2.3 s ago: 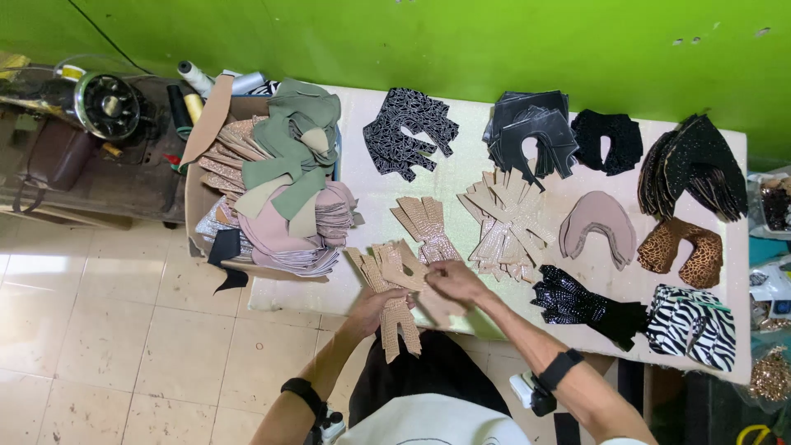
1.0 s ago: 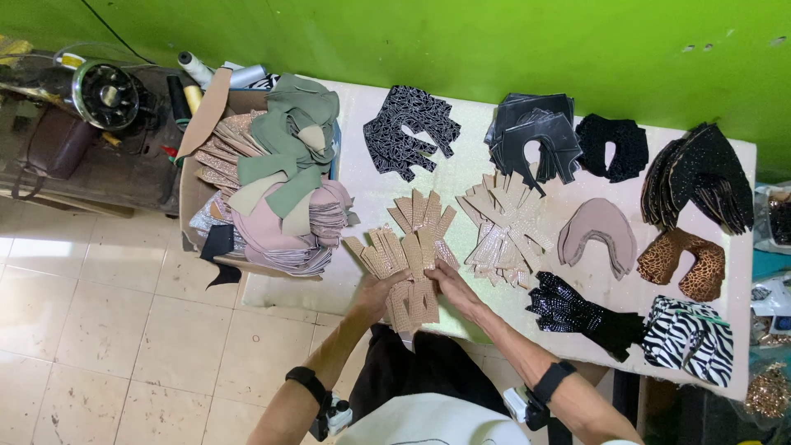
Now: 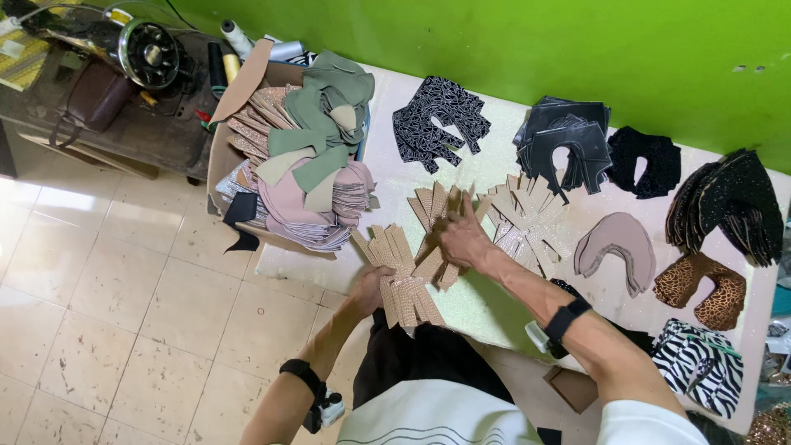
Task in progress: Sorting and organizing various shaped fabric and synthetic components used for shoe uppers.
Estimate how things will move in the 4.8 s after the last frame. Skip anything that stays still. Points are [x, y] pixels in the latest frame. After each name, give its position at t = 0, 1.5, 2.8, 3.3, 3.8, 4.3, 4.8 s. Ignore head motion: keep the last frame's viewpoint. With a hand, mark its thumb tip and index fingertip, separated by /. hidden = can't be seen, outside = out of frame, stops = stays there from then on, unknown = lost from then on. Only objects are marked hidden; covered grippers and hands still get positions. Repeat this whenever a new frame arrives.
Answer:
stack of tan glossy H-shaped shoe uppers: [400, 277] [434, 241] [436, 241] [420, 235] [424, 206] [424, 218] [438, 220]
left hand: [388, 272]/[397, 266] [382, 282]/[380, 261] [429, 237]/[431, 245] [424, 257]/[435, 248] [430, 223]/[431, 198] [423, 232]/[437, 210] [439, 239]/[440, 217]
right hand: [455, 247]/[457, 248] [447, 258]/[434, 251] [435, 248]/[454, 241] [430, 264]/[431, 245] [450, 277]/[498, 216] [448, 274]/[457, 236] [445, 257]/[456, 234]

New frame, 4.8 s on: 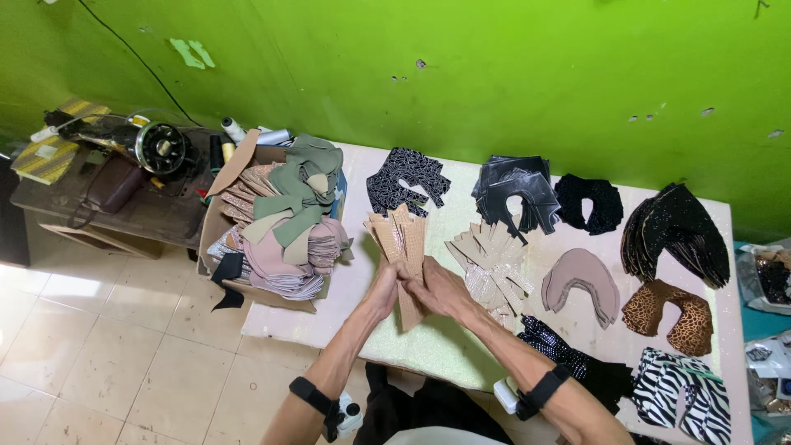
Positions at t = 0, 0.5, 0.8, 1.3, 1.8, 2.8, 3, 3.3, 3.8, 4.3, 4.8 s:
stack of tan glossy H-shaped shoe uppers: [403, 252] [409, 253] [406, 251] [420, 277] [406, 304] [400, 304] [395, 298] [372, 304] [374, 308] [379, 332] [381, 308]
left hand: [404, 269]/[407, 251] [415, 274]/[413, 262] [404, 275]/[413, 271] [431, 288]/[426, 287] [415, 273]/[408, 267] [396, 297]/[400, 289] [395, 303]/[393, 290] [374, 304]/[379, 295] [372, 308]/[380, 303] [372, 289]/[392, 290] [392, 295]/[397, 294]
right hand: [409, 283]/[421, 265] [424, 282]/[419, 257] [423, 279]/[421, 268] [434, 270]/[423, 279] [412, 287]/[412, 309] [417, 292]/[415, 291] [414, 290]/[410, 286] [425, 278]/[421, 274] [403, 303]/[401, 303] [392, 317]/[391, 326] [399, 315]/[406, 301]

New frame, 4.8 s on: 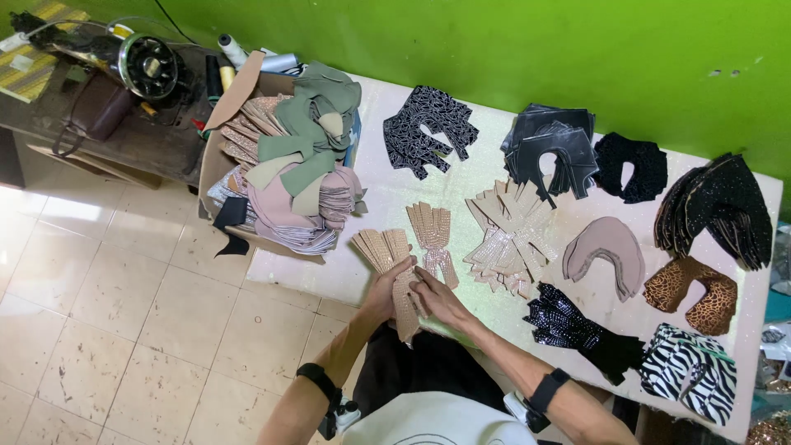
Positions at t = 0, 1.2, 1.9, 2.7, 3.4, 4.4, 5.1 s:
stack of tan glossy H-shaped shoe uppers: [393, 274] [405, 242] [411, 238] [430, 269] [394, 243] stops
left hand: [407, 263]/[411, 260] [435, 249]/[418, 238] [428, 256]/[412, 240] [429, 284]/[434, 271] [392, 257]/[387, 241] [488, 253]/[484, 242] [482, 249]/[473, 255]
right hand: [414, 284]/[420, 267] [422, 280]/[433, 260] [420, 280]/[431, 266] [431, 250]/[436, 243] [465, 271]/[463, 254] [517, 258]/[532, 253] [500, 261]/[510, 253]

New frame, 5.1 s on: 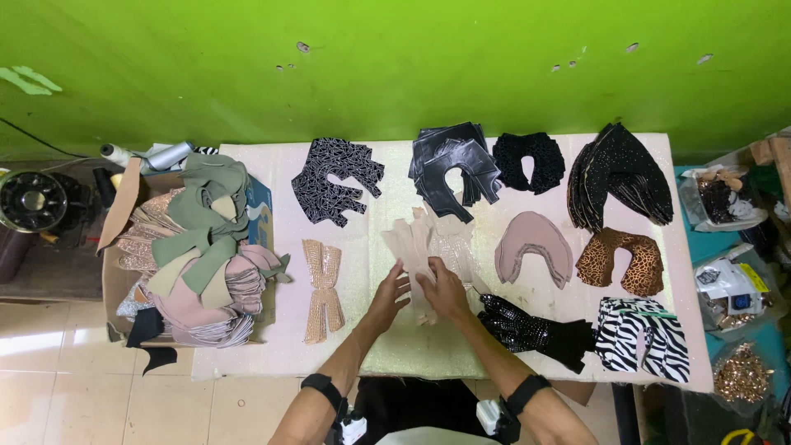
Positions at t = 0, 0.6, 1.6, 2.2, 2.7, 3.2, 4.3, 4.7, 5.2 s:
stack of cream glossy H-shaped shoe uppers: [435, 253] [431, 254] [429, 251] [436, 253] [436, 239] [420, 256] [424, 264] [424, 269] [426, 271]
left hand: [403, 266]/[403, 271] [373, 298]/[379, 291] [369, 307]/[370, 298] [373, 306]/[373, 294] [374, 301]/[373, 287] [361, 282]/[374, 288] [375, 298]/[350, 272] [419, 302]/[414, 280] [412, 277]/[409, 274]
right hand: [421, 273]/[431, 261] [444, 261]/[463, 239] [422, 280]/[430, 256] [449, 260]/[469, 244] [441, 243]/[450, 229] [414, 265]/[417, 255] [434, 274]/[456, 270] [443, 266]/[455, 276] [448, 316]/[456, 314]

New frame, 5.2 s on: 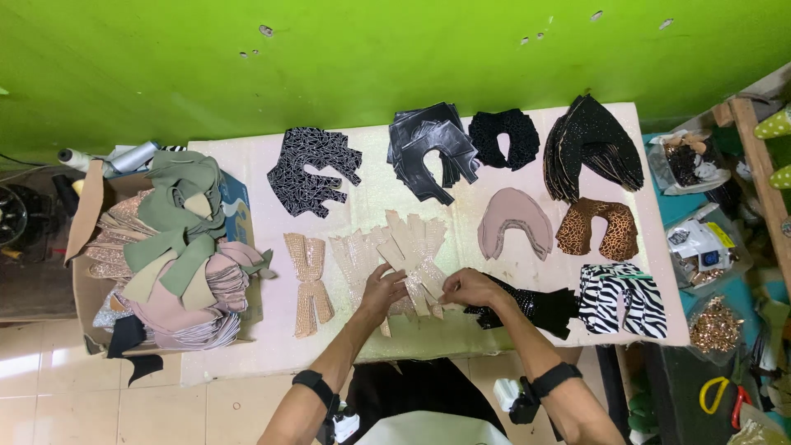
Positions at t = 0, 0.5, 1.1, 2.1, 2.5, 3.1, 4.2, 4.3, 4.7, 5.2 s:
stack of cream glossy H-shaped shoe uppers: [414, 260] [415, 262] [413, 265] [414, 265] [414, 265] [421, 260] [427, 255] [432, 247] [417, 267] [406, 271]
left hand: [401, 267]/[397, 264] [410, 276]/[388, 256] [410, 268]/[409, 261] [367, 287]/[353, 267] [417, 286]/[418, 273] [398, 280]/[385, 243] [380, 273]/[400, 259] [378, 270]/[395, 255] [386, 283]/[406, 268] [383, 253]/[393, 242]
right hand: [439, 302]/[447, 300] [444, 295]/[454, 269] [436, 234]/[429, 213] [440, 267]/[444, 260] [447, 279]/[449, 272] [441, 277]/[453, 257] [443, 264]/[453, 234] [444, 257]/[478, 221] [420, 279]/[428, 234] [419, 309]/[422, 260]

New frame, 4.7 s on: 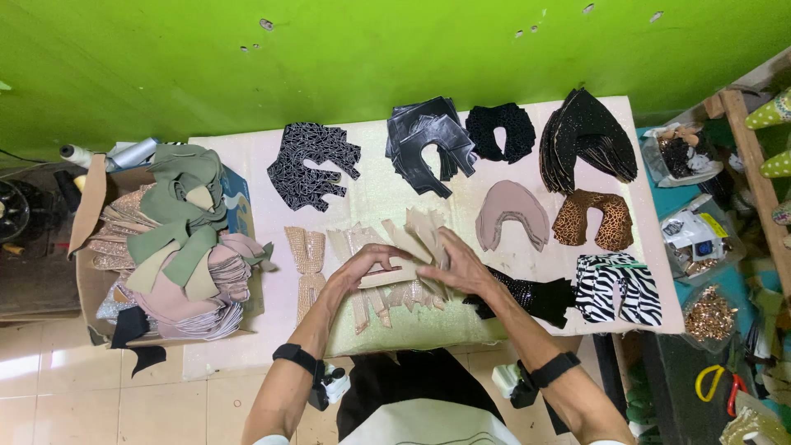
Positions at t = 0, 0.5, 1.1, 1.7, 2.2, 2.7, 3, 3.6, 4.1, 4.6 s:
stack of cream glossy H-shaped shoe uppers: [418, 257] [407, 262] [412, 281] [414, 280] [438, 246] [437, 253] [448, 243] [410, 271] [413, 246] [394, 252]
left hand: [387, 274]/[407, 260] [384, 243]/[394, 234] [384, 275]/[389, 271] [386, 262]/[385, 263] [398, 259]/[385, 258] [420, 271]/[405, 255] [412, 276]/[412, 261] [403, 296]/[400, 284] [378, 284]/[372, 267] [338, 279]/[350, 280]
right hand: [422, 267]/[429, 225] [421, 298]/[422, 251] [442, 275]/[422, 263] [441, 282]/[420, 262] [441, 260]/[443, 246] [422, 257]/[438, 250] [441, 254]/[445, 247] [436, 268]/[408, 251] [446, 261]/[431, 232] [385, 271]/[393, 248]

